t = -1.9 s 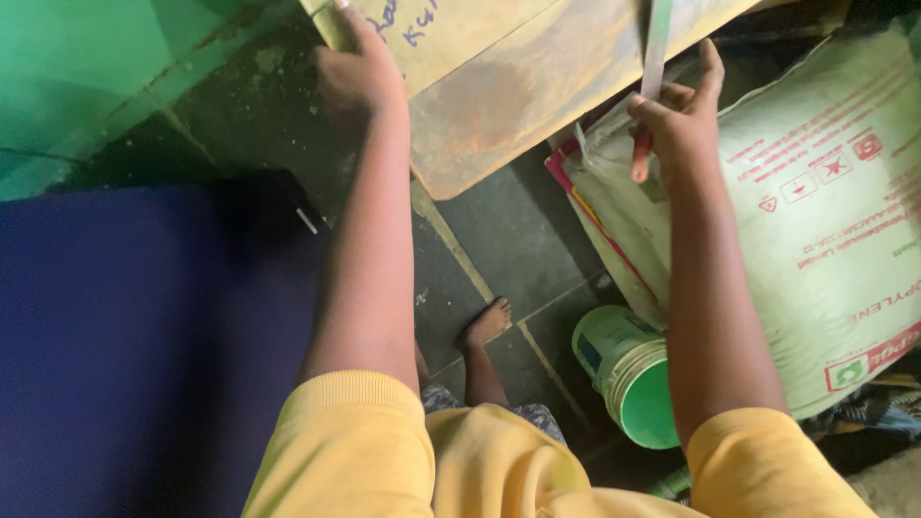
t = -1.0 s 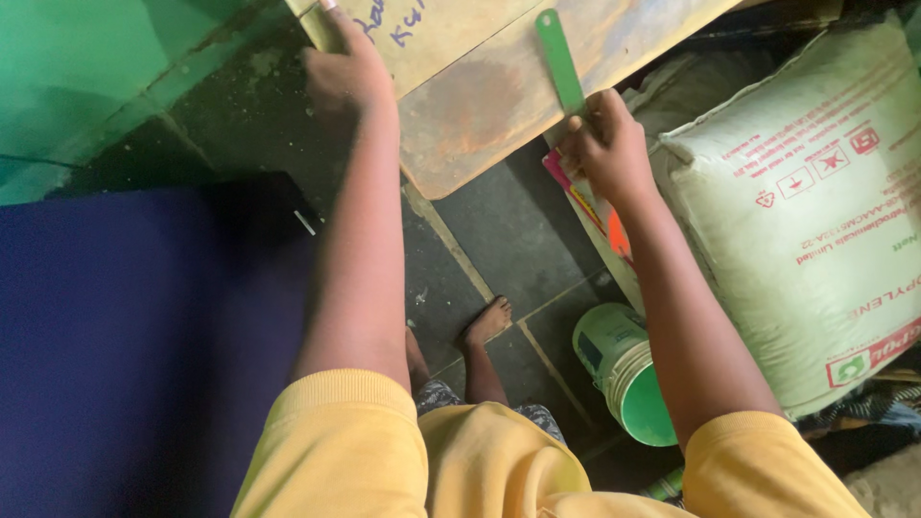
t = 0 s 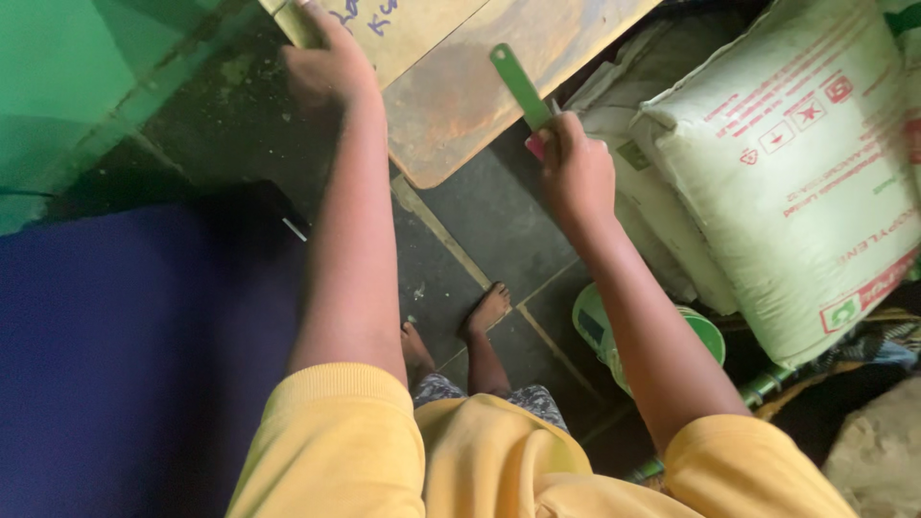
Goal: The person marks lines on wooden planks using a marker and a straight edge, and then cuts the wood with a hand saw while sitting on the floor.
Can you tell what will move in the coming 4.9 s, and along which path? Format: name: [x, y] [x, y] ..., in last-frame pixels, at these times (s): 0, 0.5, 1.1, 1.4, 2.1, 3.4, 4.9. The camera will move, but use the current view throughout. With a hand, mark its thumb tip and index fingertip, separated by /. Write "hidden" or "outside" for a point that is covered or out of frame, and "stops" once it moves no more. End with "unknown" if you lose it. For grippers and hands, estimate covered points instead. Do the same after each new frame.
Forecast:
green and orange hacksaw blade: [564, 155] [535, 196] [530, 162] [518, 192] [521, 154] [521, 171] [540, 138]
right hand: [530, 146]/[535, 144] [520, 172]/[516, 168] [506, 161]/[502, 155] [494, 172]/[496, 168] [515, 123]/[514, 122] [498, 149]/[505, 147] [509, 129]/[513, 128]

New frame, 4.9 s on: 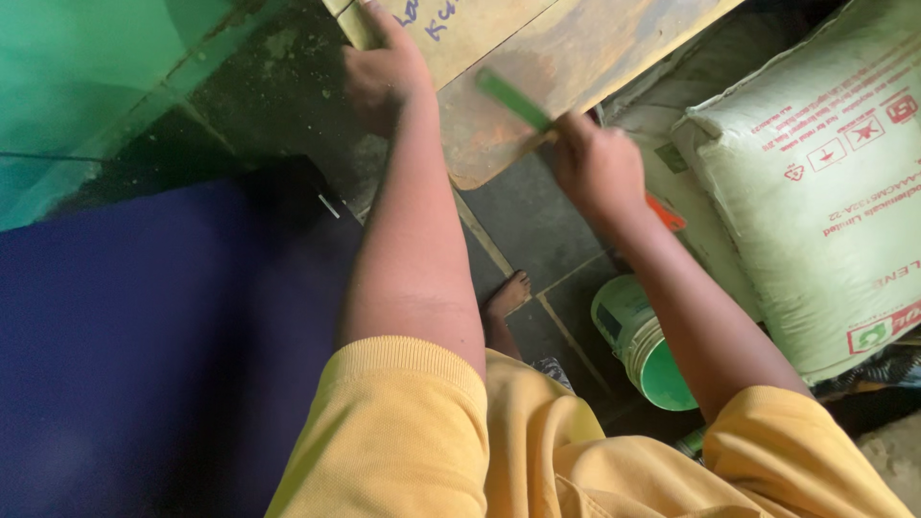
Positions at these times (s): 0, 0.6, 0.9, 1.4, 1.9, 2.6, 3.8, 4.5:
green and orange hacksaw blade: [583, 150] [577, 144] [578, 152] [562, 188] [556, 185] [655, 88] [606, 97] [603, 87]
left hand: [369, 0]/[377, 53] outside/[376, 45] outside/[380, 50] outside/[379, 47] outside/[376, 50] outside/[376, 51] outside outside
right hand: [551, 139]/[555, 137] [544, 133]/[551, 138] [567, 137]/[564, 132] [546, 159]/[553, 153] [527, 175]/[537, 175] [638, 66]/[639, 74] [587, 71]/[599, 77] [581, 61]/[580, 70]

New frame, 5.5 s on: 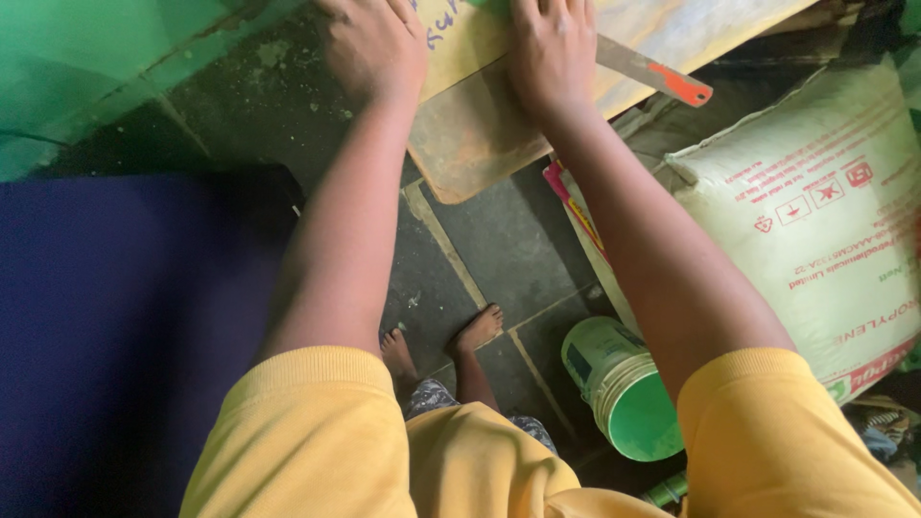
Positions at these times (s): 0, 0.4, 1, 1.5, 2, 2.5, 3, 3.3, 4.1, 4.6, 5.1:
green and orange hacksaw blade: [590, 74] [592, 47] [558, 116] [607, 102] [596, 106] [593, 118] [644, 139] [650, 107] [544, 186] [649, 111] [654, 72]
left hand: outside/[347, 9] outside/[368, 10] outside outside outside outside outside outside outside outside outside

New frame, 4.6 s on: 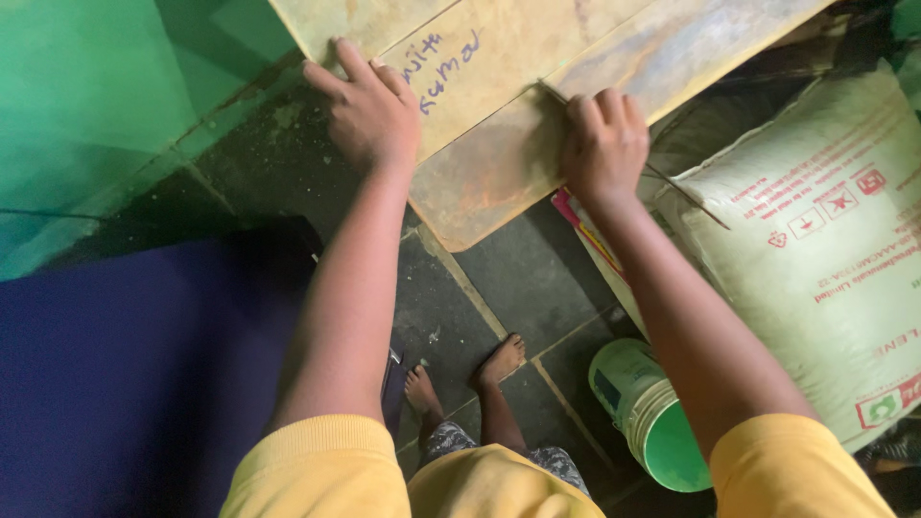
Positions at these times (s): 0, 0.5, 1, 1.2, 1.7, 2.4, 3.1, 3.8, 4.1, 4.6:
green and orange hacksaw blade: [633, 155] [633, 121] [626, 124] [606, 126] [617, 106] [621, 112] [811, 3] outside outside outside
left hand: [368, 65]/[329, 40] [395, 66]/[359, 40] [406, 83]/[378, 53] [407, 79]/[379, 55] [396, 66]/[365, 43] outside outside outside outside outside
right hand: [581, 112]/[577, 104] [616, 87]/[611, 86] [617, 98]/[613, 102] [580, 95]/[578, 96] [571, 79]/[571, 70] [567, 101]/[570, 75] outside outside outside outside

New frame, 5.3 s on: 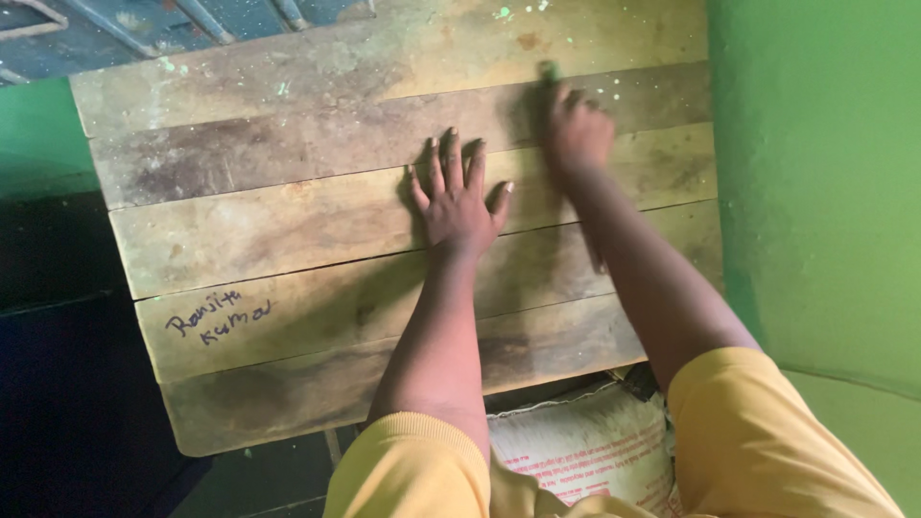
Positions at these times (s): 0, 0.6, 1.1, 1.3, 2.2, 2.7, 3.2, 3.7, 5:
green and orange hacksaw blade: [574, 168] [616, 169] [635, 177] [578, 202] [631, 215] [641, 211] [649, 213] [649, 215] [622, 286]
left hand: [506, 183]/[476, 138] [503, 186]/[472, 143] [505, 189]/[476, 143] [503, 188]/[476, 145] [495, 184]/[481, 142] [490, 181]/[480, 139] [491, 178]/[480, 136] [491, 185]/[479, 145] [508, 190]/[497, 148]
right hand: [559, 118]/[571, 84] [596, 120]/[610, 93] [617, 116]/[627, 111] [554, 159]/[560, 139] [622, 162]/[635, 148] [633, 153]/[648, 140] [640, 157]/[651, 152] [640, 147]/[638, 172] [582, 226]/[585, 209]

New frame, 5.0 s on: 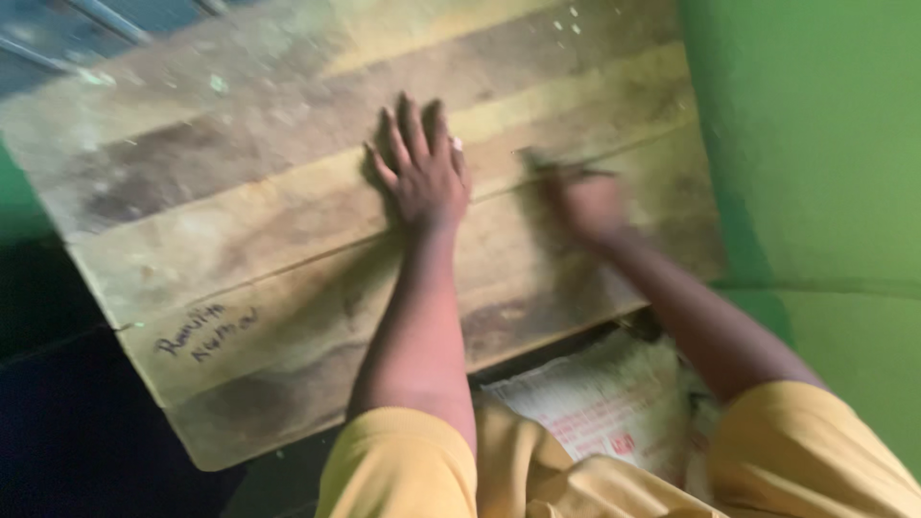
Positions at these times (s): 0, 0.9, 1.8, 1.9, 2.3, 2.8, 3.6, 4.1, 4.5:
green and orange hacksaw blade: [597, 219] [556, 270] [612, 265] [520, 302] [658, 234] [539, 318] [631, 292] [432, 416] [665, 260]
left hand: [456, 140]/[434, 96] [428, 131]/[408, 86] [425, 127]/[402, 85] [423, 122]/[399, 81] [430, 134]/[407, 92] [433, 128]/[408, 86] [433, 131]/[410, 89] [433, 134]/[408, 94] [436, 138]/[412, 97]
right hand: [545, 165]/[546, 147] [561, 220]/[560, 196] [596, 219]/[610, 207] [515, 269]/[520, 255] [641, 204]/[661, 188] [527, 287]/[533, 266] [619, 266]/[627, 258] [413, 376]/[414, 364] [637, 224]/[656, 222]

